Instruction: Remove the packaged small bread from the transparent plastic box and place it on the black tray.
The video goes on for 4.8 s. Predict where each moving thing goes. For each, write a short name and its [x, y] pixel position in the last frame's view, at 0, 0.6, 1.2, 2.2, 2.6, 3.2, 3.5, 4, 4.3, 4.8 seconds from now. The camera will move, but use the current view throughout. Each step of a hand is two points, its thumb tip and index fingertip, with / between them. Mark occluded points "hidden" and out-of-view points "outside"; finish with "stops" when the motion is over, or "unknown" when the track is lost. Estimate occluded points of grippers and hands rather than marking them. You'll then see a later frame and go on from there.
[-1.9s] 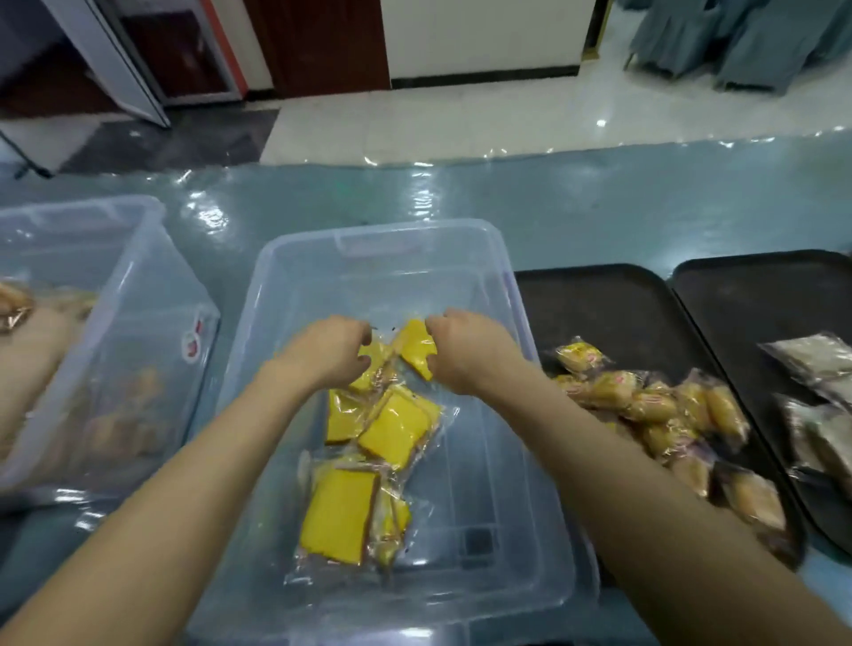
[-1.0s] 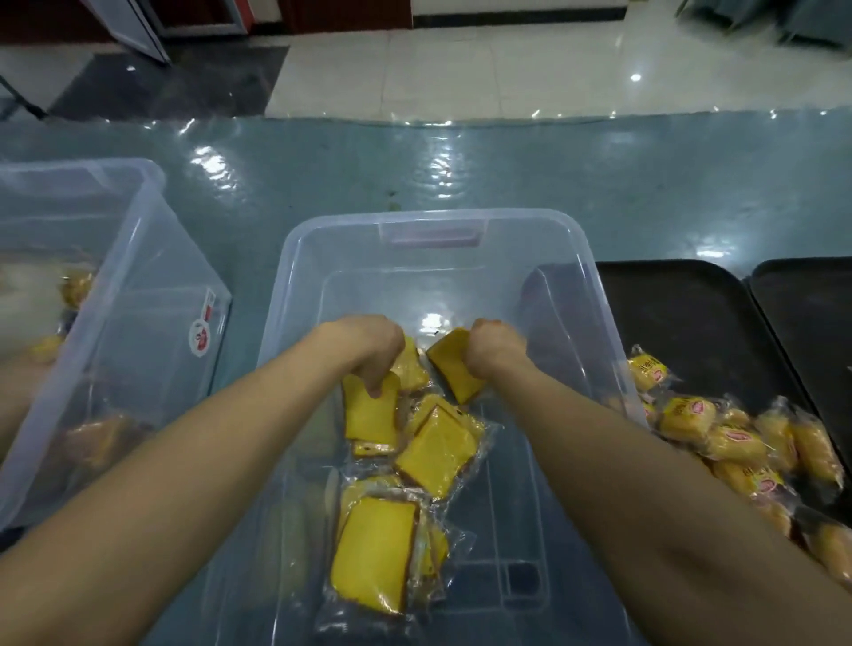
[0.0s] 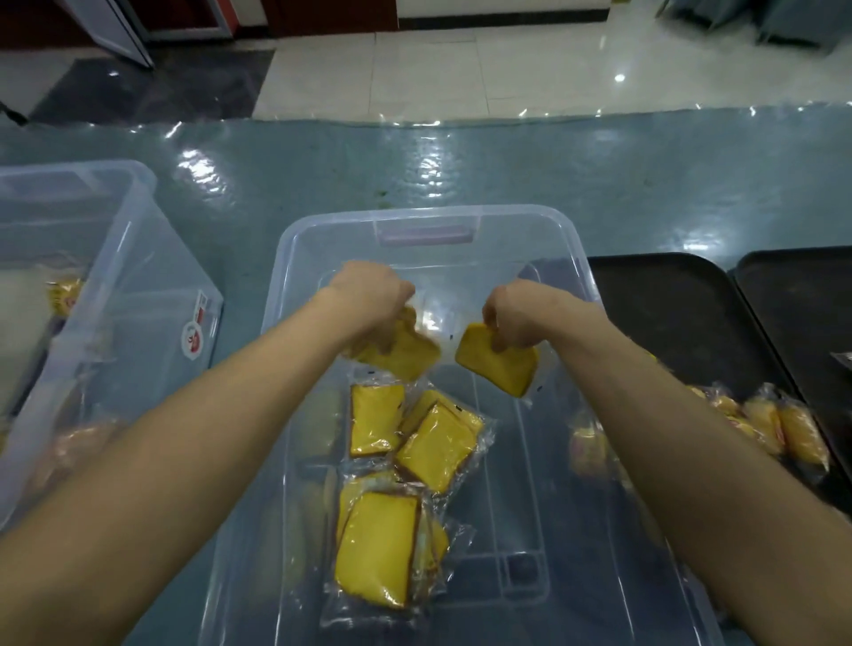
bunch of wrapped yellow toast slices: [397, 349] [393, 323] [396, 323] [675, 281] outside outside outside outside stops
bunch of wrapped yellow toast slices: [498, 358] [451, 453] [491, 481] outside outside outside outside outside outside outside
left hand: [384, 342]/[391, 308] [390, 319]/[374, 295] [399, 318]/[382, 293] [692, 281]/[624, 270] outside outside outside outside outside outside
right hand: [493, 343]/[494, 322] [457, 449]/[419, 422] [479, 484]/[469, 438] outside outside outside outside outside outside outside

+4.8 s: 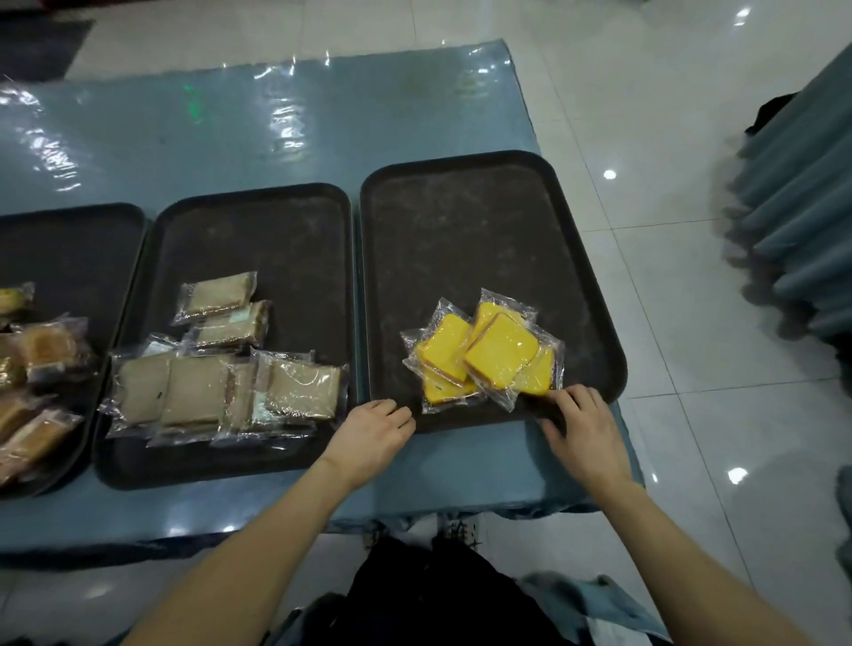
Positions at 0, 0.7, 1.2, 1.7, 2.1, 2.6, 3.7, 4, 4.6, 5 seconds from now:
black serving tray: [489, 288] [471, 305] stops
left hand: [387, 438]/[401, 431] [361, 431]/[356, 420] [51, 374]/[54, 366] outside outside outside outside outside outside outside
right hand: [544, 423]/[551, 401] [538, 399]/[543, 386] [164, 340]/[171, 326] outside outside outside outside outside outside outside

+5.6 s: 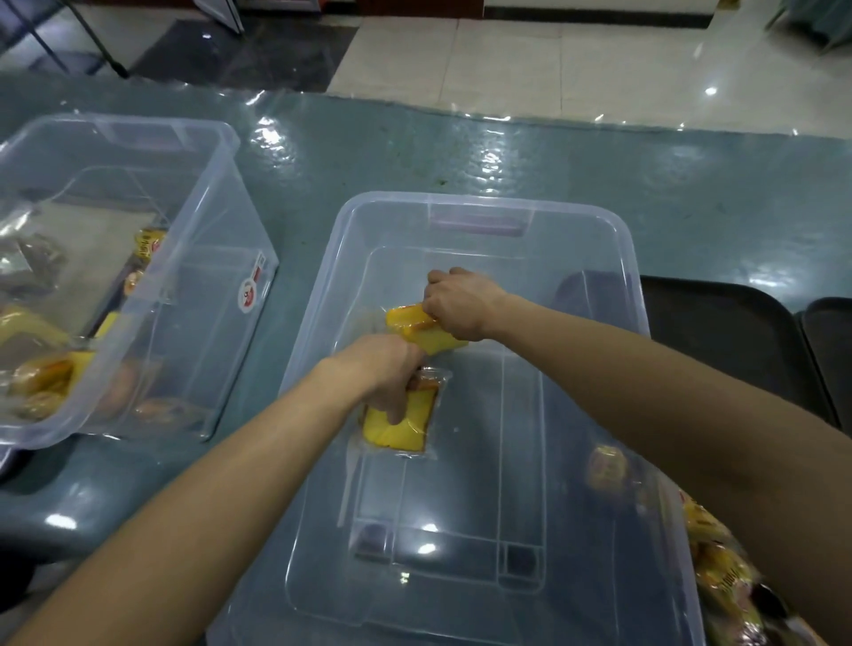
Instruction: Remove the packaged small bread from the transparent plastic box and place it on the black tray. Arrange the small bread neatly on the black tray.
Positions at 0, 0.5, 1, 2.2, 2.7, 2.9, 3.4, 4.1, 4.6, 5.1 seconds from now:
stack of wrapped yellow toast slices: [401, 413] [402, 411] [705, 333] outside outside outside outside hidden hidden hidden
wrapped yellow toast slice: [423, 329] [452, 329] outside outside outside outside outside hidden hidden hidden
small bread in yellow wrapper: [675, 390] [675, 390] [675, 390] [675, 390] [675, 390] [675, 390] [675, 390] [675, 390] [659, 387] [745, 344]
left hand: [393, 421]/[403, 384] [399, 414]/[405, 381] [626, 327]/[577, 263] outside outside outside outside [658, 492]/[634, 473] [662, 453]/[639, 446] [722, 360]/[706, 350]
right hand: [442, 312]/[433, 309] [467, 323]/[465, 310] outside outside outside outside outside [795, 454]/[779, 452] [664, 404]/[640, 354] [765, 339]/[741, 346]

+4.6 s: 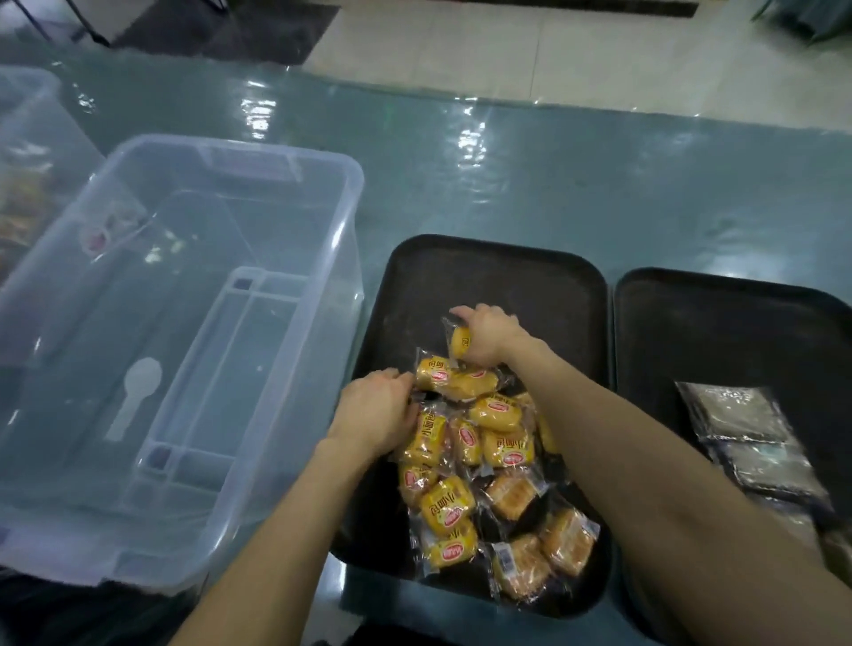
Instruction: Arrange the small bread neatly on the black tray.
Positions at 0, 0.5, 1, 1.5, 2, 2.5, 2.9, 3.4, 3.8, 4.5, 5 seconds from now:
small bread in yellow wrapper: [461, 341] [505, 296] [504, 299] [453, 273] [439, 259] stops
small bread in yellow wrapper: [470, 384] [470, 384] [470, 384] [470, 384] [470, 384] [470, 384] [533, 295] [524, 315] [523, 304] [519, 269] [502, 263]
left hand: [423, 394]/[412, 389] [485, 310]/[483, 302] [495, 319]/[490, 301] [440, 285]/[427, 276] [438, 314]/[452, 263] [413, 314]/[423, 317] [482, 308]/[485, 312] [498, 309]/[502, 291] [511, 327]/[510, 313] [467, 301]/[458, 256] [469, 300]/[490, 251]
right hand: [462, 357]/[455, 312] [523, 291]/[519, 301] [512, 327]/[512, 326] [469, 297]/[467, 296] [469, 289]/[476, 290] [442, 384]/[459, 373] [541, 296]/[528, 298] [548, 318]/[543, 312] [548, 317]/[547, 311] [523, 290]/[535, 282] [502, 284]/[523, 282]

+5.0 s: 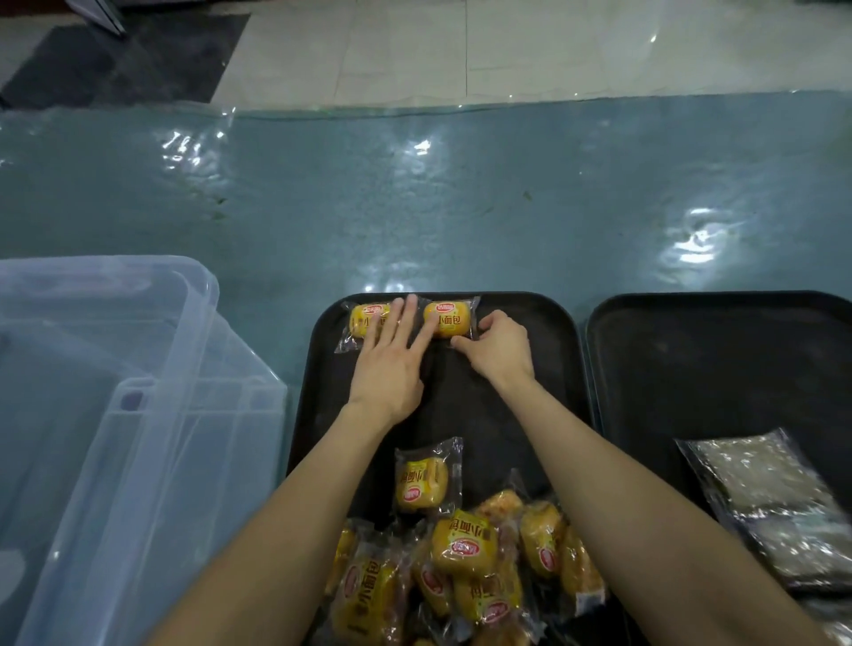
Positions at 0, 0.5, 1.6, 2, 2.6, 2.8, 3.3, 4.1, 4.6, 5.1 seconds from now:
small bread in yellow wrapper: [422, 482] [416, 483] [534, 364] [518, 318] stops
small bread in yellow wrapper: [582, 566] [582, 566] [582, 566] [582, 566] [582, 566] [582, 566] [611, 542] [553, 481] [549, 452] [526, 380]
left hand: [417, 367]/[430, 306] [401, 369]/[407, 360] [493, 380]/[478, 332] [470, 361]/[464, 305] [477, 362]/[511, 311] [472, 361]/[510, 311] [516, 511]/[516, 484] [533, 525]/[519, 491] [519, 474]/[505, 435] [505, 392]/[489, 378]
right hand: [454, 339]/[479, 330] [434, 455]/[439, 455] [539, 386]/[550, 373] [520, 335]/[526, 337] [549, 382]/[554, 373] [543, 471]/[560, 438] [601, 538]/[597, 473] [564, 537]/[588, 486] [548, 480]/[544, 473] [542, 399]/[550, 399]

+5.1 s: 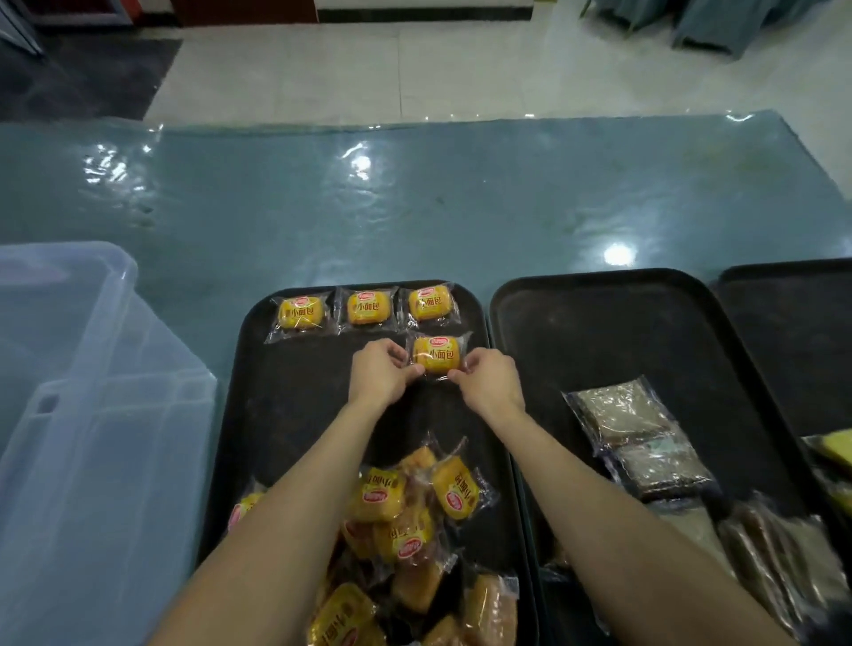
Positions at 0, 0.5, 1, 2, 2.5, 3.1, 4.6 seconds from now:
small bread in yellow wrapper: [455, 487] [455, 487] [471, 450] [386, 374] [370, 357] [365, 347] [369, 347]
left hand: [421, 367]/[408, 357] [416, 355]/[394, 349] [414, 399]/[418, 397] [376, 404]/[374, 387] [359, 385]/[354, 379] [355, 367]/[346, 363] [353, 364]/[354, 352]
right hand: [454, 370]/[460, 370] [467, 368]/[472, 357] [474, 423]/[489, 424] [427, 391]/[416, 398] [395, 375]/[395, 382] [434, 355]/[444, 326] [423, 360]/[423, 358]

